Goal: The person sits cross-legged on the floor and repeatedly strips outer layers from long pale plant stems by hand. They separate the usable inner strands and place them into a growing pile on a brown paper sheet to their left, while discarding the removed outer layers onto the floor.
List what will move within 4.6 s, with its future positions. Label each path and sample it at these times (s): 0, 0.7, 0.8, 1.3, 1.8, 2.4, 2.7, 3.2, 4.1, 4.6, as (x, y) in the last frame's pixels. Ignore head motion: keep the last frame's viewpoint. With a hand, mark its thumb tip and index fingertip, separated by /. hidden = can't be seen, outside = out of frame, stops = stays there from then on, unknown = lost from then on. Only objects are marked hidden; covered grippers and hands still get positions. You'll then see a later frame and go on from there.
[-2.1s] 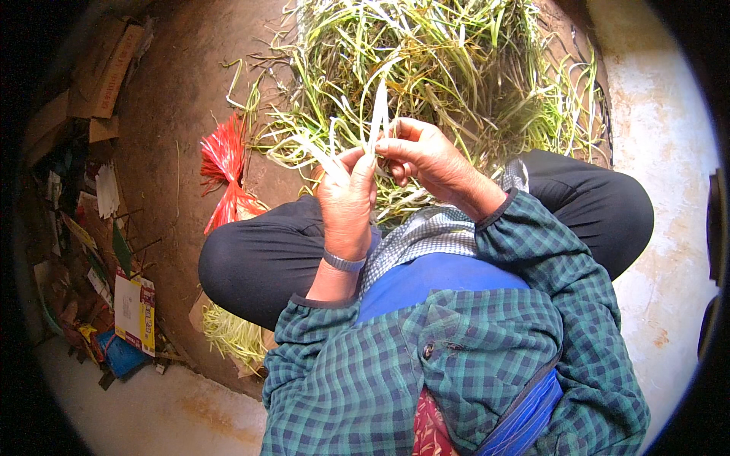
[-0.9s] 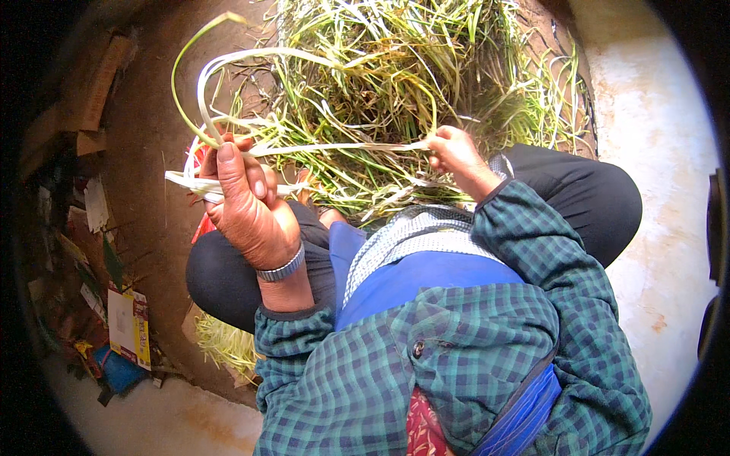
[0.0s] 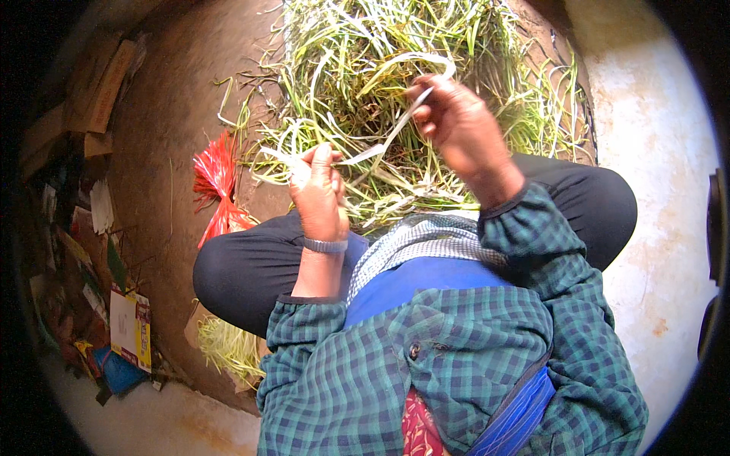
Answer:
bunch of pale peeled stems: (297, 166) (351, 152) (346, 149) (297, 152) (259, 165) (315, 155) (249, 169) (256, 170) (311, 161) (328, 153)
long pale plant stem: (408, 114) (368, 93) (362, 94) (307, 127) (259, 135) hidden hidden hidden hidden hidden
leafy yellow-green stem: hidden hidden hidden hidden hidden hidden hidden hidden (460, 67) (372, 134)
left hand: (324, 148)/(324, 148) (384, 146)/(396, 139) (377, 146)/(390, 142) (319, 136)/(334, 135) (273, 143)/(286, 136) (337, 147)/(349, 146) (247, 152)/(263, 136) (270, 154)/(285, 139) (342, 153)/(348, 143) (368, 149)/(363, 137)
right hand: (437, 79)/(421, 82) (383, 55)/(364, 59) (387, 56)/(372, 60) (395, 221)/(395, 212) (437, 202)/(431, 190) (405, 169)/(406, 164) (437, 156)/(444, 149) (446, 131)/(449, 130) (457, 74)/(455, 73) (381, 180)/(388, 170)

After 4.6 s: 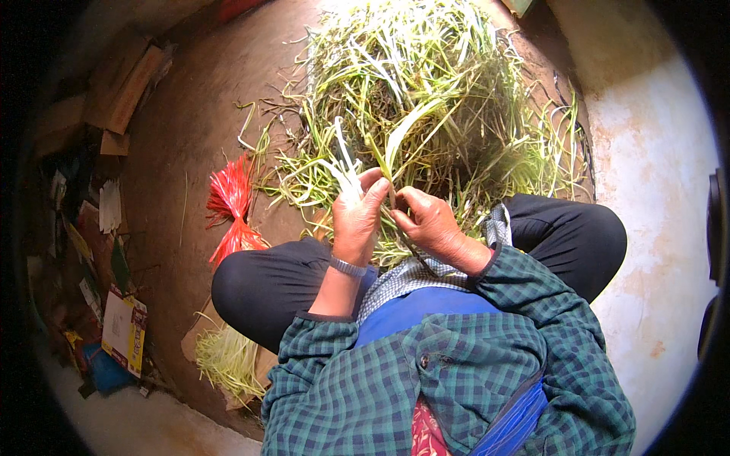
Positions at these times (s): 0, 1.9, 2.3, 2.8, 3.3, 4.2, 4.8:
bunch of pale peeled stems: (348, 185) (333, 180) (310, 188) (364, 176) (332, 171) (366, 198) (312, 185)
long pale plant stem: hidden (437, 144) (457, 144) (393, 142) (345, 158) (372, 185) hidden
left hand: (384, 184)/(380, 173) (365, 171)/(363, 169) (323, 171)/(333, 163) (390, 174)/(398, 177) (349, 166)/(358, 167) (381, 198)/(393, 194) (326, 187)/(337, 181)
right hand: (393, 214)/(400, 205) (480, 103)/(462, 103) (489, 102)/(470, 99) (412, 113)/(401, 113) (408, 244)/(411, 239) (403, 252)/(402, 251) (448, 166)/(449, 160)

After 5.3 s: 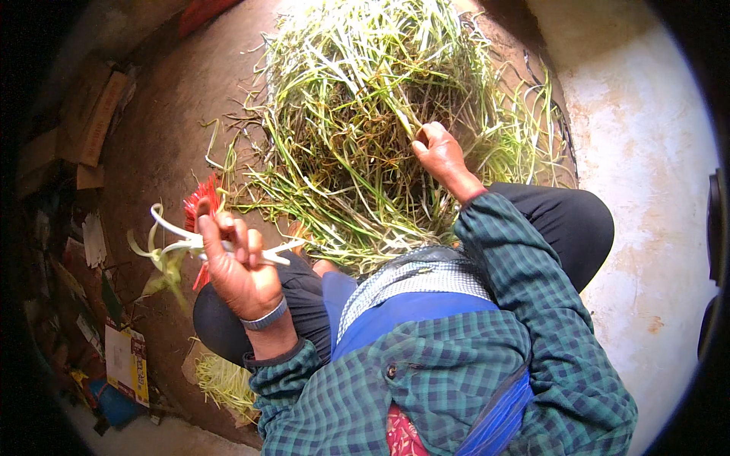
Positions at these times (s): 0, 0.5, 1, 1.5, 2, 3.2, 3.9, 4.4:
bunch of pale peeled stems: (196, 241) (314, 206) (328, 201) (291, 205) (258, 210) (260, 205) (317, 194) (267, 194)
long pale green stem: (397, 105) (360, 150) (356, 153) (315, 164) (263, 174) hidden hidden hidden
yellowish plant stem: hidden hidden hidden hidden hidden hidden (351, 160) (281, 164)
left hand: (199, 223)/(205, 200) (346, 200)/(347, 190) (360, 194)/(357, 188) (318, 185)/(319, 182) (282, 188)/(285, 180) (285, 191)/(288, 185) (351, 189)/(352, 179) (296, 174)/(293, 167)
right hand: (412, 144)/(417, 139) (380, 203)/(385, 194) (370, 185)/(364, 180) (399, 178)/(398, 182) (434, 179)/(441, 169) (413, 192)/(415, 191) (369, 198)/(372, 190) (403, 202)/(406, 198)

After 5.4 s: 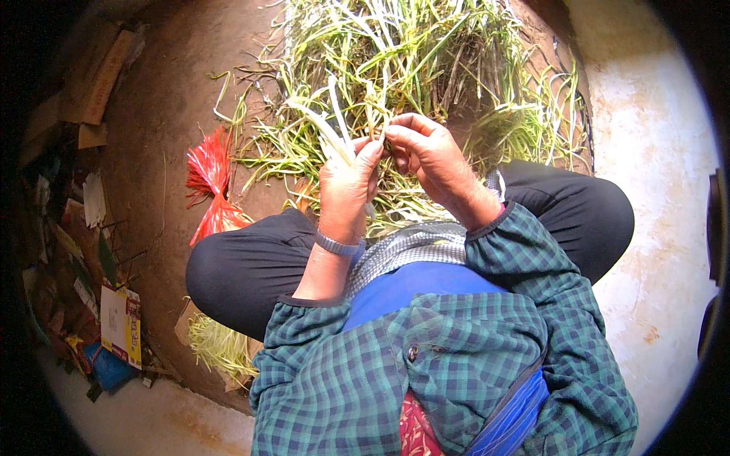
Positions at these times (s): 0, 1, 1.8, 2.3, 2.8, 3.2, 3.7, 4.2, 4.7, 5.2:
bunch of pale peeled stems: (340, 150) (230, 176) (260, 167) (273, 165) (289, 162) (299, 147) (353, 132) (339, 124) (185, 167) (294, 138)
long white plant stem: hidden hidden hidden hidden (395, 47) (379, 78) (383, 84) (368, 65) (155, 78) hidden
long white plant stem: hidden hidden hidden hidden hidden hidden hidden hidden (406, 46) (390, 50)
left hand: (377, 146)/(377, 139) (255, 157)/(254, 147) (280, 152)/(290, 141) (294, 148)/(305, 137) (313, 148)/(323, 141) (320, 135)/(331, 128) (379, 129)/(383, 127) (363, 122)/(366, 119) (174, 150)/(186, 115) (306, 116)/(322, 108)
right hand: (391, 128)/(387, 127) (390, 143)/(384, 133) (420, 107)/(416, 98) (413, 210)/(412, 207) (403, 100)/(413, 99) (391, 151)/(395, 152) (392, 177)/(398, 174) (409, 134)/(411, 131) (404, 78)/(411, 73) (395, 48)/(392, 50)

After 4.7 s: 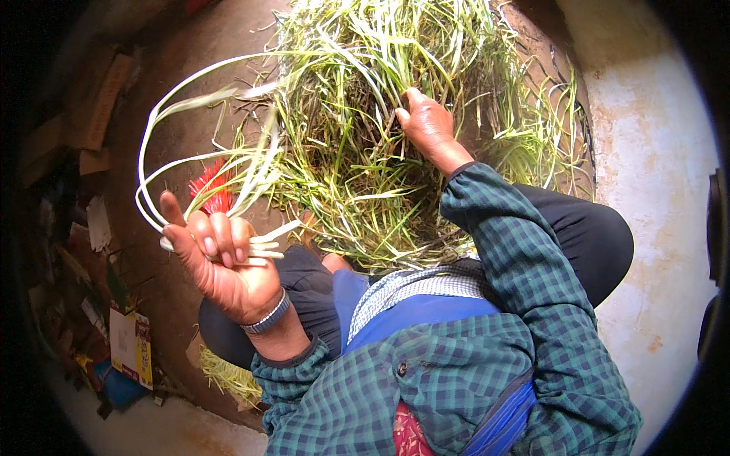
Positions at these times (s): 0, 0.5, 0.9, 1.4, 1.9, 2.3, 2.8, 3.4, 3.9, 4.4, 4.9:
bunch of pale peeled stems: (188, 237) (292, 190) (315, 179) (354, 203) (205, 242) (257, 216) (334, 197) (264, 195) (282, 191) (293, 181) (300, 176)
long white plant stem: (401, 74) (384, 90) (361, 119) (362, 154) (148, 168) hidden hidden hidden hidden hidden hidden
long white plant stem: hidden hidden hidden hidden (400, 65) (343, 56) (311, 123) hidden hidden hidden hidden
left hand: (175, 223)/(181, 183) (302, 168)/(318, 157) (342, 163)/(352, 143) (375, 198)/(391, 190) (206, 220)/(211, 190) (267, 193)/(276, 174) (347, 189)/(358, 179) (277, 183)/(287, 166) (299, 174)/(308, 163) (309, 171)/(319, 160) (320, 170)/(329, 161)
right hand: (401, 108)/(408, 102) (389, 88)/(386, 89) (364, 82)/(350, 76) (350, 108)/(346, 107) (385, 98)/(389, 92) (369, 77)/(373, 78) (362, 206)/(364, 203) (408, 157)/(415, 154) (389, 181)/(391, 173) (412, 232)/(411, 230) (412, 151)/(424, 151)

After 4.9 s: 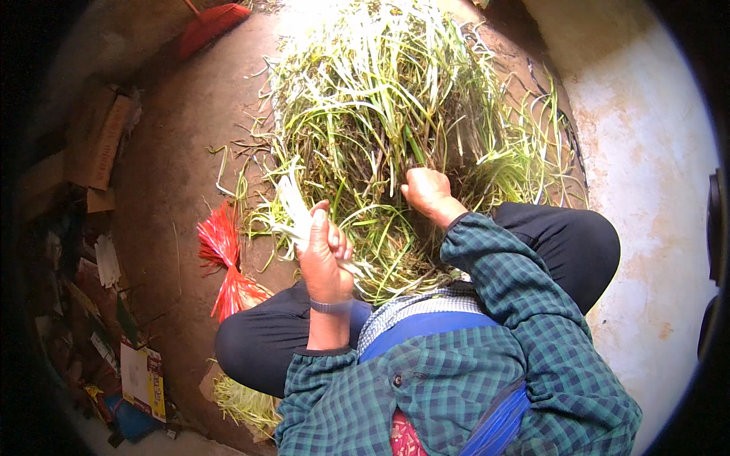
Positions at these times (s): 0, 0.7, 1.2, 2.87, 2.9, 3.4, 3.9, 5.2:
bunch of pale peeled stems: (300, 219) (323, 211) (332, 211) (344, 221) (343, 221) (345, 219) (343, 222) (349, 219)
pale stem with brown base: (394, 131) (372, 154) (355, 162) (366, 174) (366, 174) (370, 172) (362, 176) (384, 179)
long green outer leaf: hidden hidden (376, 157) (426, 147) (427, 147) (417, 143) (419, 161) hidden
left hand: (317, 213)/(324, 204) (344, 209)/(346, 202) (358, 210)/(355, 203) (366, 222)/(368, 215) (367, 222)/(368, 214) (368, 219)/(369, 210) (364, 217)/(364, 213) (373, 221)/(373, 217)
right hand: (402, 185)/(414, 184) (385, 231)/(397, 229) (395, 242)/(388, 218) (516, 81)/(496, 69) (515, 82)/(496, 75) (376, 199)/(375, 202) (389, 230)/(388, 233) (387, 202)/(384, 202)

